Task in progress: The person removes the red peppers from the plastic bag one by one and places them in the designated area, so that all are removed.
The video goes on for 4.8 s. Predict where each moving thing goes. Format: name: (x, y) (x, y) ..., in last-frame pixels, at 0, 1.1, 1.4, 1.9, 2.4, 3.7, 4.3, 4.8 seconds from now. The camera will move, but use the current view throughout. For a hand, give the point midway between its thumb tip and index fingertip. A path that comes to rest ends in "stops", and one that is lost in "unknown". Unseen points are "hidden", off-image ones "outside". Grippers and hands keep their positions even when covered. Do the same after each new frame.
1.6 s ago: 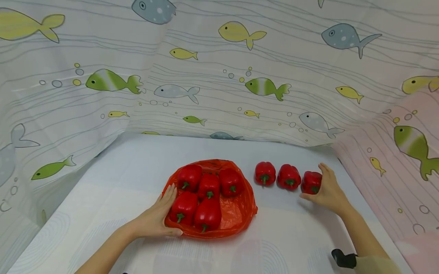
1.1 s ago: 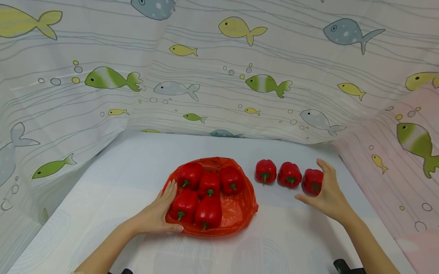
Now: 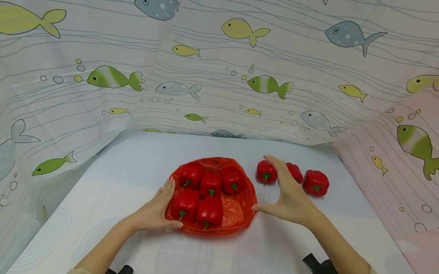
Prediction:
red bell pepper: (210, 212) (210, 212) (210, 212) (210, 212) (206, 211) (212, 203) (225, 190) (242, 187)
right hand: (255, 183) (220, 188) (213, 191) (201, 205) (195, 210) (201, 204) (215, 188) (233, 186)

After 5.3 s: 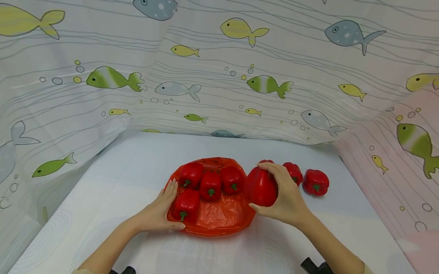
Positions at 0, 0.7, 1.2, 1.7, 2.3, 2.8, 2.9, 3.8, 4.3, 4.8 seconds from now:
red bell pepper: (261, 188) (275, 191) (282, 195) (279, 200) (270, 196) stops
right hand: (251, 187) (265, 191) (273, 196) (270, 200) (259, 197) (264, 196) (266, 193) (254, 182) (241, 180) (224, 182)

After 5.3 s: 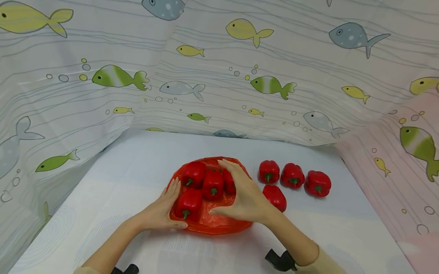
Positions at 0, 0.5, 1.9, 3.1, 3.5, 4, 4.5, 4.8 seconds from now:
red bell pepper: (189, 204) (189, 204) (187, 204) (213, 187) (224, 188) (241, 187) (257, 187) (264, 188)
right hand: (209, 187) (194, 193) (179, 202) (204, 185) (216, 185) (234, 184) (250, 185) (257, 185)

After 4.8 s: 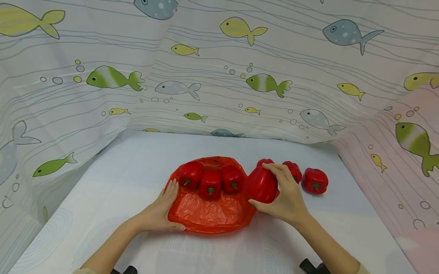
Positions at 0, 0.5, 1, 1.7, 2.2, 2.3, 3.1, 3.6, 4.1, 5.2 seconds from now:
red bell pepper: (261, 186) (271, 192) (286, 197) (301, 199) (302, 203) (302, 203) (296, 198) stops
right hand: (254, 184) (266, 190) (281, 197) (296, 198) (296, 203) (295, 203) (289, 197) (292, 198) (280, 192) (228, 185)

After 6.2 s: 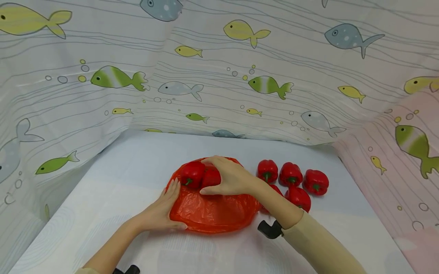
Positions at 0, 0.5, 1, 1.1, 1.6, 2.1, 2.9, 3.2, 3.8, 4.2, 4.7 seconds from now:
red bell pepper: (193, 174) (193, 174) (192, 174) (192, 174) (192, 173) (193, 166) (193, 154) (195, 152) (211, 154) (228, 155) (247, 161)
right hand: (197, 177) (190, 169) (189, 170) (189, 171) (188, 173) (188, 164) (189, 153) (191, 151) (208, 154) (225, 155) (246, 161)

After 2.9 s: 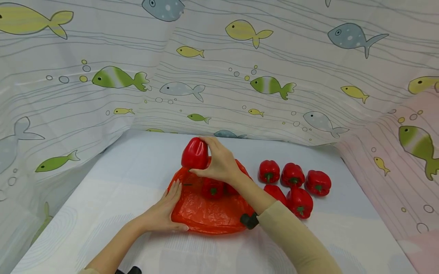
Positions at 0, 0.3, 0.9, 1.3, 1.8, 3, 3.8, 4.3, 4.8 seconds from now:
red bell pepper: (195, 155) (196, 153) (213, 155) (230, 156) (249, 162) (305, 179) (330, 194) (326, 208) (325, 206)
right hand: (191, 153) (192, 152) (210, 155) (227, 156) (248, 162) (306, 180) (327, 196) (322, 209) (322, 205)

